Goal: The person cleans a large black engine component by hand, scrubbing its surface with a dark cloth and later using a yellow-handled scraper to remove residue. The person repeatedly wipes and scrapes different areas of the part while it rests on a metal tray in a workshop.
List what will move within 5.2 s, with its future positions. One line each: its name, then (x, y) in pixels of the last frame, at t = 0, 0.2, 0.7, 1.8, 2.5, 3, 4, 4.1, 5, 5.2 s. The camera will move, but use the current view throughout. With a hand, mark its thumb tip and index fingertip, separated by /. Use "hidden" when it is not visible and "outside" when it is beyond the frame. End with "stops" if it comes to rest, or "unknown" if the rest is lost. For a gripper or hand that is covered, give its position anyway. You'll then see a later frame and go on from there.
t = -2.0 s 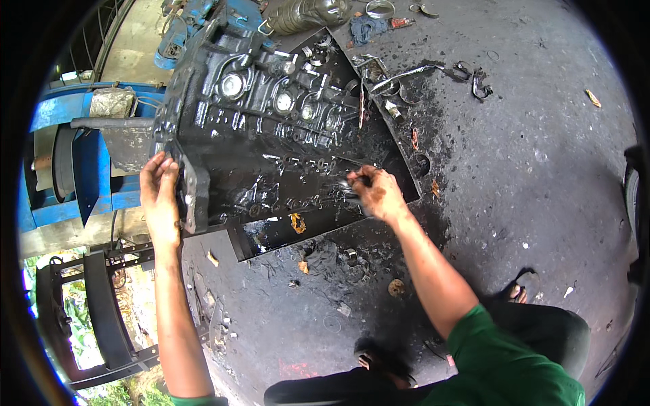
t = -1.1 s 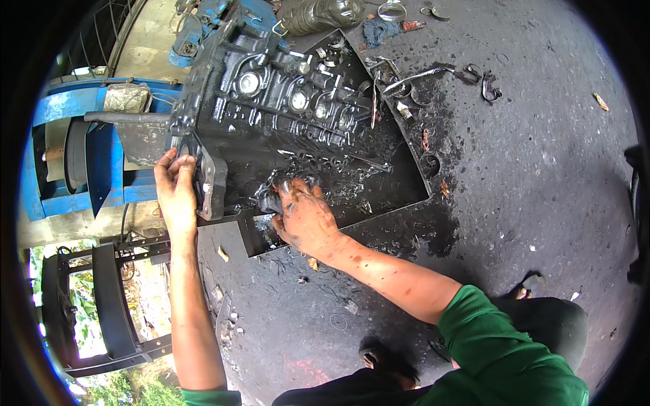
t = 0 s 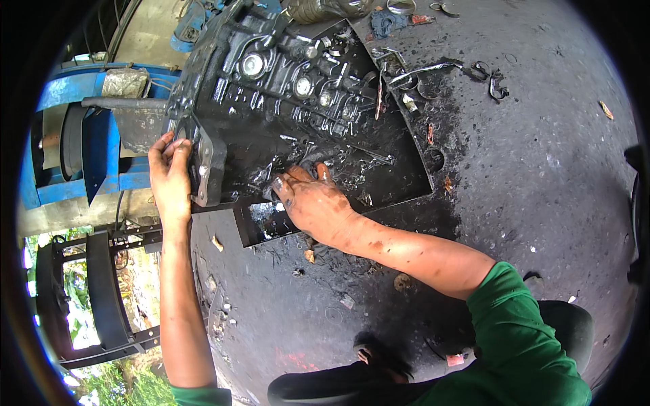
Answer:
black engine block: (274, 114) (274, 115) (275, 116) (235, 135) (236, 135) (247, 108) (247, 115) (246, 116) (241, 114) (240, 111)
dark cleaning cloth: (289, 183) (295, 180) (283, 196) (290, 181) (322, 194) (277, 176) (205, 81) (202, 81) (207, 86) (228, 96)
left hand: (183, 142)/(173, 134) (180, 142)/(171, 136) (179, 144)/(170, 136) (192, 131)/(176, 128) (196, 128)/(181, 129) (195, 138)/(177, 136) stops
right hand: (288, 197)/(280, 183) (303, 198)/(294, 181) (270, 221)/(271, 194) (282, 187)/(283, 180) (321, 195)/(323, 183) (266, 193)/(266, 177) (192, 98)/(207, 78) (185, 93)/(200, 74) (183, 106)/(210, 79) (205, 115)/(227, 90)

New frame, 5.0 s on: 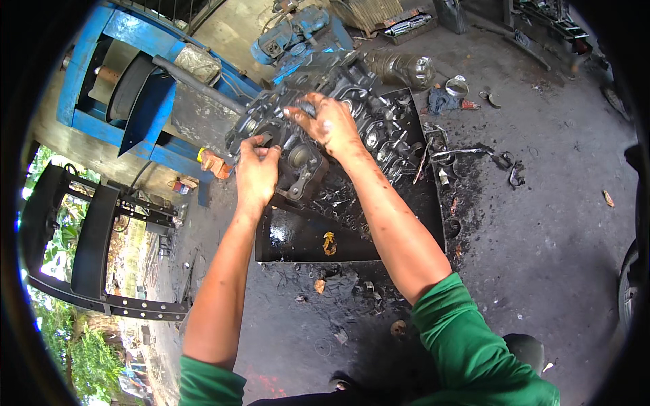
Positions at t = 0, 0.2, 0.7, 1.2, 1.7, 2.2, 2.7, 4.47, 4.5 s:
dark cleaning cloth: (306, 108) (324, 125) (312, 109) (350, 156) (323, 207) (291, 209) (311, 210) (355, 239) (362, 240)
left hand: (275, 148)/(259, 140) (277, 147)/(260, 139) (277, 145)/(262, 139) (279, 141)/(259, 136) (283, 142)/(263, 135) (281, 143)/(262, 135) (286, 141)/(263, 133) (278, 128)/(244, 123) (279, 128)/(246, 122)
right hand: (284, 114)/(307, 103) (305, 131)/(321, 119) (295, 114)/(316, 104) (332, 149)/(341, 143) (308, 198)/(324, 189) (284, 219)/(287, 195) (304, 219)/(306, 197) (352, 251)/(353, 228) (361, 254)/(362, 232)

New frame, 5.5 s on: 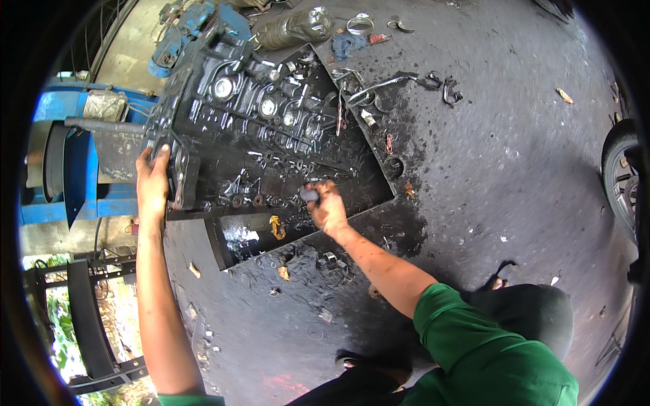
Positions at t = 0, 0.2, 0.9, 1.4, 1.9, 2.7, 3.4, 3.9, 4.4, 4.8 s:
black engine block: (249, 137) (245, 139) (243, 140) (235, 138) (232, 137) (205, 125) (199, 128) (204, 122) (203, 125) (209, 125)
dark cleaning cloth: (310, 194) (314, 199) (317, 156) (332, 156) (340, 147) (224, 59) (225, 62) (220, 100) (216, 110) (220, 121)
left hand: (164, 147)/(149, 151) (164, 150)/(150, 154) (158, 150)/(150, 153) (167, 150)/(155, 152) (170, 159)/(159, 158) (184, 149)/(163, 149) (191, 142)/(173, 141) (184, 153)/(171, 150) stops
right hand: (307, 199)/(308, 185) (314, 209)/(309, 196) (317, 160)/(320, 152) (322, 156)/(334, 153) (342, 165)/(339, 162) (208, 62)/(228, 46) (217, 67)/(220, 46) (212, 105)/(221, 90) (205, 120)/(224, 99) (215, 120)/(229, 113)

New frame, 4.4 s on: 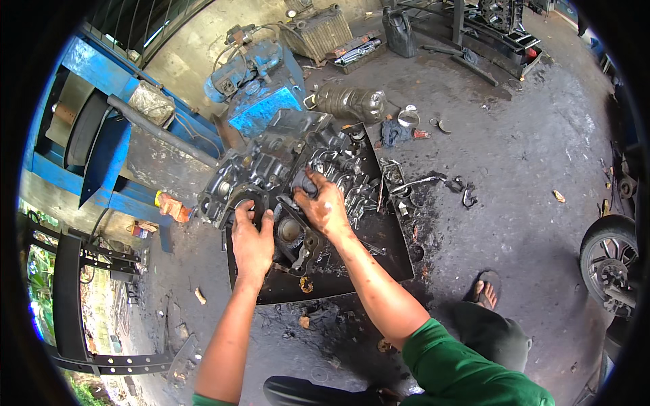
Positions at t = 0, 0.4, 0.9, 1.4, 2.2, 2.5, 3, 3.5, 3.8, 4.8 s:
dark cleaning cloth: (305, 185) (308, 196) (311, 151) (315, 164) (329, 155) (321, 136) (327, 152) (319, 163) (309, 184) (308, 177)
right hand: (297, 192)/(310, 174) (309, 197)/(313, 189) (309, 149)/(313, 137) (310, 168)/(317, 167) (323, 155)/(326, 147) (314, 150)/(315, 140) (320, 162)/(320, 156) (316, 162)/(322, 156) (307, 169)/(312, 168) (304, 176)/(311, 162)

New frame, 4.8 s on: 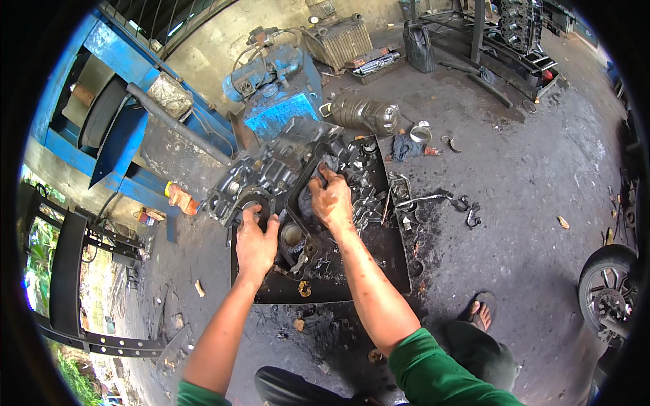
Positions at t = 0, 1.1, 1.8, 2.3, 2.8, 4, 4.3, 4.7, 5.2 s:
dark cleaning cloth: (316, 185) (354, 234) (385, 253) (342, 182) (331, 199) (339, 203) (336, 187) (331, 201) (328, 194)
right hand: (311, 184)/(320, 171) (364, 221)/(365, 220) (380, 259)/(384, 252) (338, 176)/(346, 174) (329, 195)/(332, 196) (335, 205)/(339, 199) (328, 190)/(338, 181) (324, 208)/(330, 203) (320, 200)/(334, 188)

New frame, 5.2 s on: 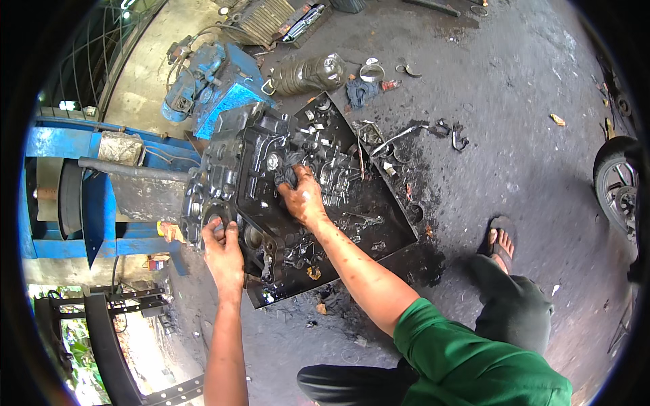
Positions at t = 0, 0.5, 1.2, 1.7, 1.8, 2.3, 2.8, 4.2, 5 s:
black engine block: (267, 194) (265, 193) (268, 195) (268, 196) (268, 195) (268, 197) (268, 195) (255, 194) (251, 199)
dark cleaning cloth: (288, 173) (266, 156) (333, 194) (388, 223) (385, 221) (278, 173) (343, 193) (261, 139) (269, 133)
right hand: (281, 183)/(294, 164) (270, 179)/(272, 159) (344, 200)/(339, 189) (390, 225)/(387, 215) (385, 223)/(383, 211) (268, 178)/(276, 163) (338, 195)/(348, 190) (255, 154)/(256, 130) (264, 137)/(273, 129)

